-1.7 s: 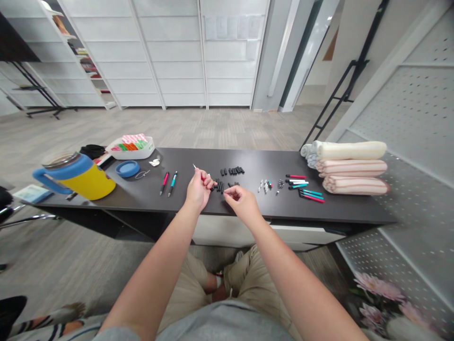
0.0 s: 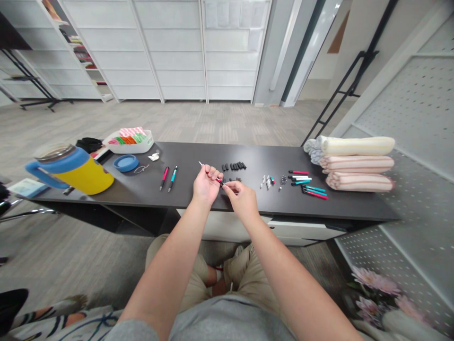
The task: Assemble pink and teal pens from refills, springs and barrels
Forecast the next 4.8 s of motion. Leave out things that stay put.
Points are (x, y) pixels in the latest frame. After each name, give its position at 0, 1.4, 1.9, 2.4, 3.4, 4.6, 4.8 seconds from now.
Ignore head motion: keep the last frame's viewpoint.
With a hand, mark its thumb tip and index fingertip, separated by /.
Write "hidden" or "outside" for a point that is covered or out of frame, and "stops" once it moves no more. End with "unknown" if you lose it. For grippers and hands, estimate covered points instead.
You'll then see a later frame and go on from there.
pink pen barrel with white refill: (213, 175) (213, 175) (213, 176) (194, 171) (218, 185) stops
small black pen end piece: (222, 184) (223, 185) (223, 184) (203, 179) hidden hidden hidden
left hand: (206, 164)/(207, 172) (206, 164)/(207, 173) (206, 164)/(208, 173) (193, 166)/(194, 167) (223, 186)/(226, 184) (225, 189)/(224, 188) (225, 189)/(224, 188)
right hand: (225, 187)/(224, 187) (225, 187)/(224, 187) (226, 187)/(223, 190) (233, 182)/(231, 182) (227, 184)/(229, 180) stops

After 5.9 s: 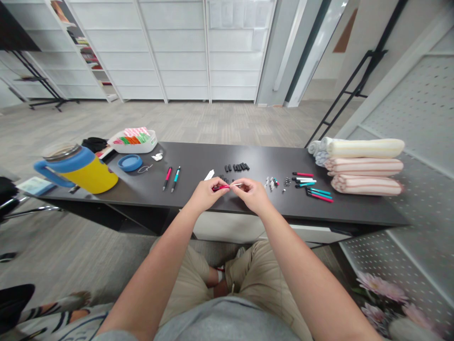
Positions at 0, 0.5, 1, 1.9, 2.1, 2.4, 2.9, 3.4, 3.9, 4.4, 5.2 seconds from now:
pink pen barrel with white refill: (222, 187) (222, 187) (222, 186) (222, 186) (222, 186) (222, 186) (222, 185) (218, 183) (218, 183) (215, 177) (215, 178)
black rubber pen grip: (248, 168) (248, 168) (248, 168) (248, 168) (248, 168) (248, 168) (248, 168) (248, 168) (246, 167) (241, 176) (233, 193)
left hand: (228, 189)/(227, 189) (228, 190)/(228, 190) (228, 190)/(227, 190) (228, 189)/(227, 189) (228, 190)/(227, 189) (228, 190)/(227, 190) (228, 188)/(226, 188) (225, 185)/(223, 185) (225, 185)/(223, 185) (220, 179)/(221, 181) (220, 179)/(220, 181)
right hand: (232, 187)/(231, 188) (232, 188)/(231, 188) (231, 189)/(231, 189) (232, 188)/(230, 188) (232, 188)/(230, 189) (231, 188)/(230, 188) (230, 188)/(230, 185) (249, 167)/(250, 164) (249, 169)/(251, 170) (242, 184)/(243, 184) (237, 188)/(239, 189)

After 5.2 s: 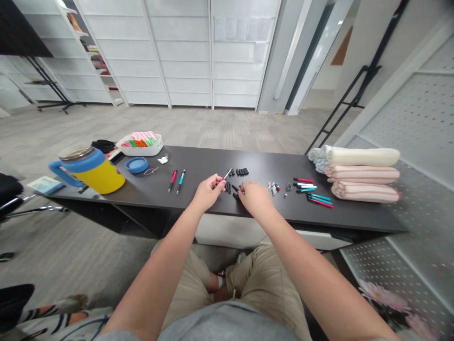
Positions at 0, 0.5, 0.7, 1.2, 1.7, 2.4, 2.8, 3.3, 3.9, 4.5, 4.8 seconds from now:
pink pen barrel with white refill: (219, 181) (220, 181) (220, 181) (221, 181) (221, 182) (224, 186) (225, 188) (224, 189) stops
black pen front tube: (236, 189) (232, 187) (233, 188) (238, 205) (251, 255) (251, 178) (254, 178) (250, 181) (240, 188) (237, 191) (238, 193)
left hand: (225, 182)/(224, 184) (225, 182)/(225, 185) (225, 183)/(225, 185) (226, 182)/(225, 184) (225, 183)/(225, 185) (231, 188)/(229, 189) (232, 190)/(230, 191) (232, 191)/(231, 192) stops

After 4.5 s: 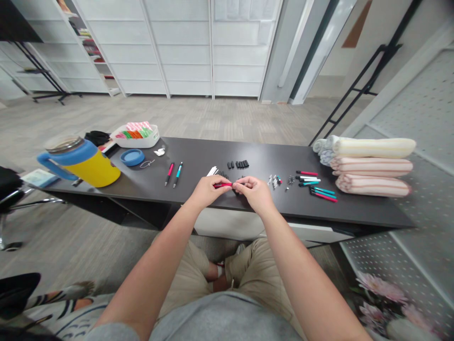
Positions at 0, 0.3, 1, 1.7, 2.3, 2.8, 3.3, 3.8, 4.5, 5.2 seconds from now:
black pen front tube: (236, 185) (237, 186) (238, 190) (237, 189) (238, 188) (238, 188) (238, 188) (238, 188) (237, 182) (234, 174)
left hand: (230, 188)/(231, 186) (231, 187)/(233, 188) (233, 190)/(232, 198) (233, 190)/(235, 191) (234, 189)/(234, 190) (235, 191)/(234, 186) (234, 189)/(237, 187) (234, 190)/(235, 187) (231, 185)/(232, 185) (226, 180)/(227, 178)
right hand: (233, 184)/(235, 184) (235, 187)/(236, 185) (238, 191)/(236, 190) (238, 188)/(239, 196) (239, 186)/(241, 195) (239, 186)/(241, 195) (239, 185)/(240, 194) (238, 186)/(240, 195) (243, 181)/(240, 186) (239, 187)/(241, 189)

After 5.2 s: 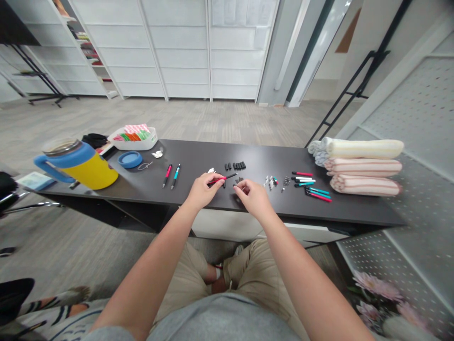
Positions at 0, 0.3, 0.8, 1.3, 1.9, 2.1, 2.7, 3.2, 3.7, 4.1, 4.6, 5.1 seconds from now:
pink pen barrel with white refill: (219, 178) (220, 181) (223, 187) (220, 181) (221, 184) (222, 184) (221, 185) (221, 185) (223, 187) (224, 187) (224, 188) (220, 184)
black rubber pen grip: (236, 188) (241, 179) (238, 186) (240, 183) (242, 179) (242, 181) (241, 182) (241, 181) (238, 185) (236, 187) (235, 188) (238, 181)
black pen front tube: (231, 175) (233, 178) (234, 186) (232, 177) (233, 181) (234, 182) (233, 183) (233, 183) (233, 186) (233, 187) (232, 185) (231, 183)
left hand: (223, 181)/(224, 179) (225, 183)/(227, 182) (230, 189)/(231, 189) (225, 183)/(226, 182) (227, 185)/(228, 184) (228, 186)/(229, 185) (227, 186)/(229, 186) (228, 186)/(229, 187) (229, 188)/(231, 189) (229, 190)/(231, 190) (229, 190)/(230, 190) (227, 186)/(228, 185)
right hand: (235, 188)/(238, 190) (242, 183)/(241, 178) (237, 187)/(236, 188) unknown

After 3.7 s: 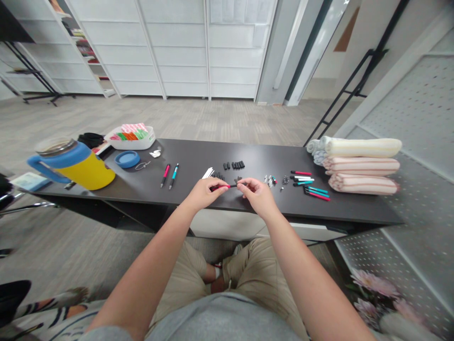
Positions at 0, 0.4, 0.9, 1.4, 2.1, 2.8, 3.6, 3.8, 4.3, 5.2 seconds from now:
right hand: (238, 185)/(237, 184) (236, 187)/(235, 186) (234, 189)/(235, 187) (246, 183)/(251, 177) (243, 185)/(250, 178) (240, 187)/(247, 177) (239, 187)/(245, 178) (239, 187)/(244, 178) (236, 190)/(239, 185) (233, 193)/(234, 189)

